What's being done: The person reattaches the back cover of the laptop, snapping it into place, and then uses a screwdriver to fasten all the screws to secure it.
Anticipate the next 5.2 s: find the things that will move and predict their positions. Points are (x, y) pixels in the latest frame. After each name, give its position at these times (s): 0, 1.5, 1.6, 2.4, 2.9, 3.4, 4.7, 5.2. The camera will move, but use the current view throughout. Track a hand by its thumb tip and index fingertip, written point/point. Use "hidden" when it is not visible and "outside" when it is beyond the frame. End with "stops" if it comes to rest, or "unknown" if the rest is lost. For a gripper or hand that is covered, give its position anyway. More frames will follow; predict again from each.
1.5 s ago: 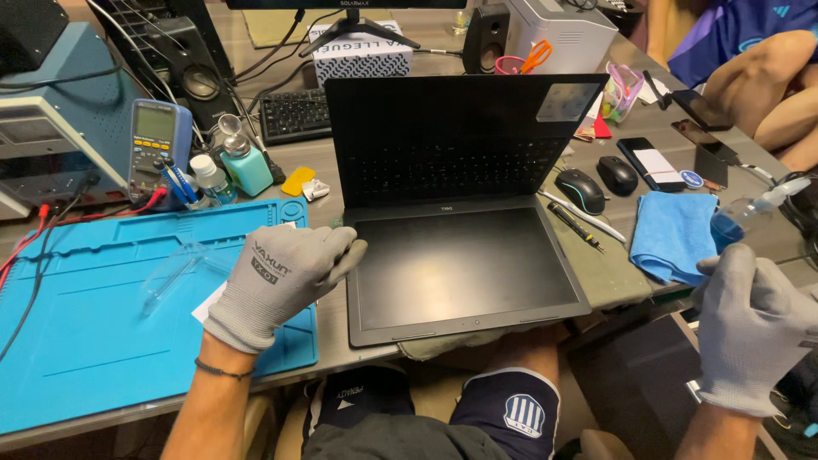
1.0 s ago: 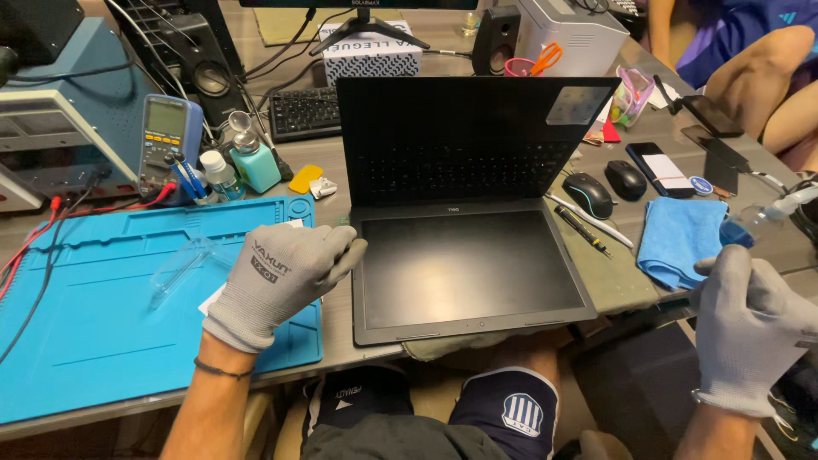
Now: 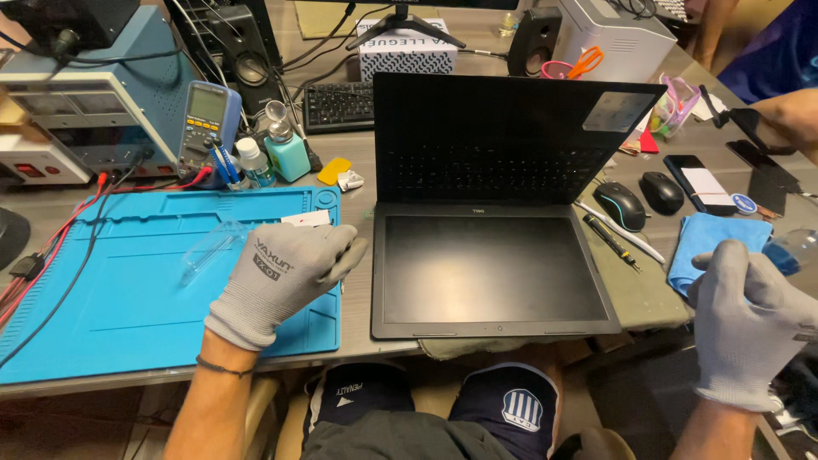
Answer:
left hand: (342, 230)/(324, 263) (345, 234)/(324, 262) (342, 232)/(323, 262) (346, 232)/(321, 263) (328, 230)/(323, 264) (334, 233)/(323, 263) (335, 232)/(322, 264) (325, 232)/(322, 265)

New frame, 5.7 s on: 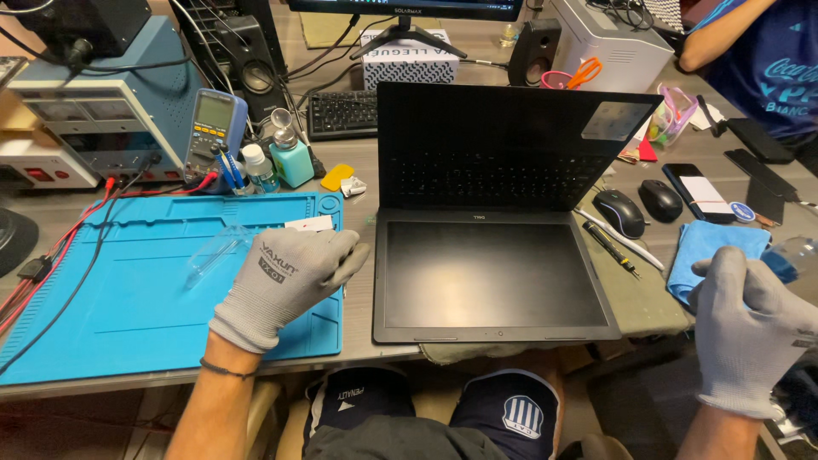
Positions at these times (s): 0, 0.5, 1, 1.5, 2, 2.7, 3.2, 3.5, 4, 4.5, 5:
left hand: (329, 236)/(326, 267) (344, 229)/(324, 240) (389, 207)/(379, 187) (391, 202)/(376, 195) (387, 200)/(378, 195) (396, 203)/(384, 190) (396, 202)/(383, 192) (397, 202)/(383, 193) (396, 203)/(383, 192) (393, 201)/(381, 195) (388, 201)/(380, 195)
right hand: (732, 256)/(694, 274) (732, 258)/(692, 274) (725, 259)/(688, 287) (725, 264)/(690, 297) (711, 259)/(676, 290) (585, 171)/(596, 160) (586, 176)/(594, 169) (585, 174)/(591, 174) (586, 178)/(588, 191) (587, 178)/(592, 199) (589, 175)/(597, 204)

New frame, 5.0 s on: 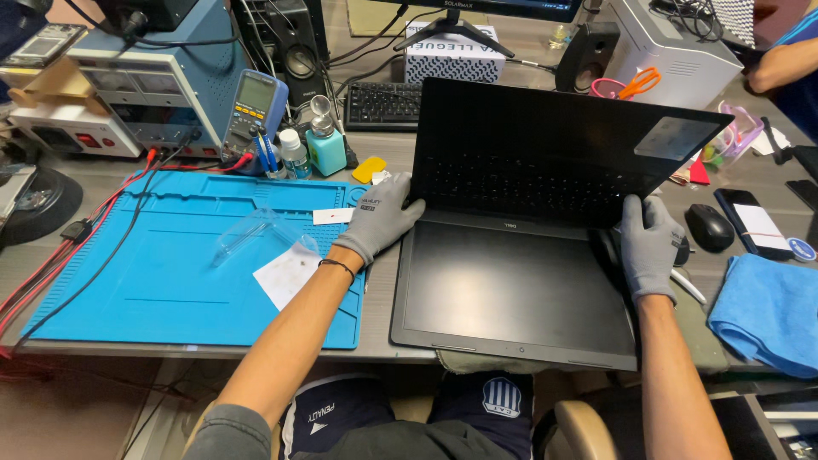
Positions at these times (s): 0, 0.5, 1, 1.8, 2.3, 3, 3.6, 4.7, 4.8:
black and yellow screwdriver: hidden hidden hidden (635, 257) (677, 251) (651, 255) (695, 262) (556, 270) (495, 304)
left hand: (419, 202)/(411, 195) (422, 199)/(410, 194) (421, 201)/(409, 196) (427, 207)/(412, 198) (428, 205)/(412, 198) (421, 201)/(408, 200) (420, 203)/(406, 198) (441, 227)/(436, 170) (478, 318)/(504, 255)
right hand: (635, 197)/(641, 228) (635, 197)/(642, 229) (649, 211)/(634, 203) (646, 263)/(656, 259) (670, 257)/(681, 252) (656, 272)/(655, 257) (696, 262)/(697, 253) (583, 316)/(571, 293) (533, 349)/(518, 324)

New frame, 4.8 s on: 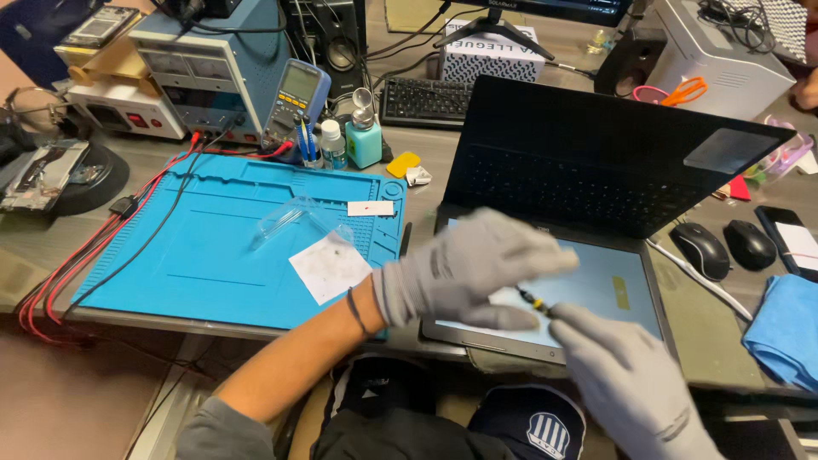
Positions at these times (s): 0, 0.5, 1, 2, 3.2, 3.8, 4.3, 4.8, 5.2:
black and yellow screwdriver: (538, 304) (381, 235) (291, 163) (282, 179) stops
clear plastic clamshell package: (297, 221) (297, 221) (297, 221) (256, 209) (253, 230) (250, 223) (251, 215) (247, 223) (232, 232)
left hand: (531, 315)/(562, 255) (370, 242)/(390, 239) (287, 176)/(291, 162) (249, 208)/(262, 183) (261, 217)/(262, 191) (262, 221)/(255, 188) (239, 209)/(231, 176) (233, 190)/(239, 178) (354, 206)/(351, 205)
right hand: (575, 351)/(563, 325) (549, 438)/(537, 430) (549, 457)/(544, 453) (529, 431)/(529, 420) (486, 429)/(468, 414) (488, 442)/(474, 420) (502, 441)/(487, 422) (508, 453)/(498, 428) (517, 451)/(503, 431)

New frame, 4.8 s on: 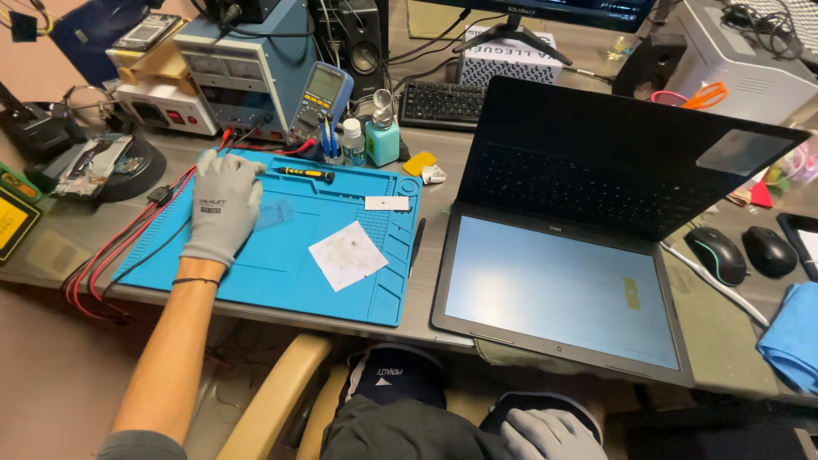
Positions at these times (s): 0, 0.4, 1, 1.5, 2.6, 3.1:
white folding paper leaflet: (387, 203) (387, 203) (427, 202) (533, 276) (443, 258) (440, 260)
left hand: (258, 184)/(264, 172) (370, 201)/(367, 200) (411, 196)/(407, 197) (506, 267)/(506, 264) (432, 215)/(437, 206) (390, 272)/(405, 242)
right hand: (512, 446)/(502, 421) (520, 444)/(507, 424) (545, 342)/(545, 328) (533, 283)/(537, 261) (458, 294)/(457, 292) (488, 261)/(488, 253)

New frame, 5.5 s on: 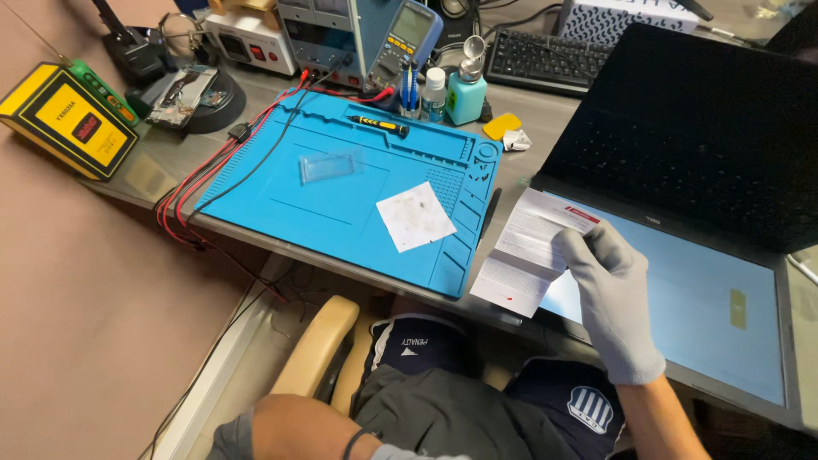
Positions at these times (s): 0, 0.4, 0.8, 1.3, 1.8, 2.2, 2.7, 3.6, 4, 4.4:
white folding paper leaflet: (533, 250) (574, 226) (549, 265) (553, 259) (555, 260) (551, 258) (556, 259) (570, 265) stops
right hand: (573, 234)/(562, 230) (579, 245)/(581, 258) (578, 244)/(565, 241) (560, 250)/(550, 256) (565, 251)/(549, 257) (560, 254)/(548, 256) (565, 262)/(553, 256) (583, 269)/(567, 253) stops

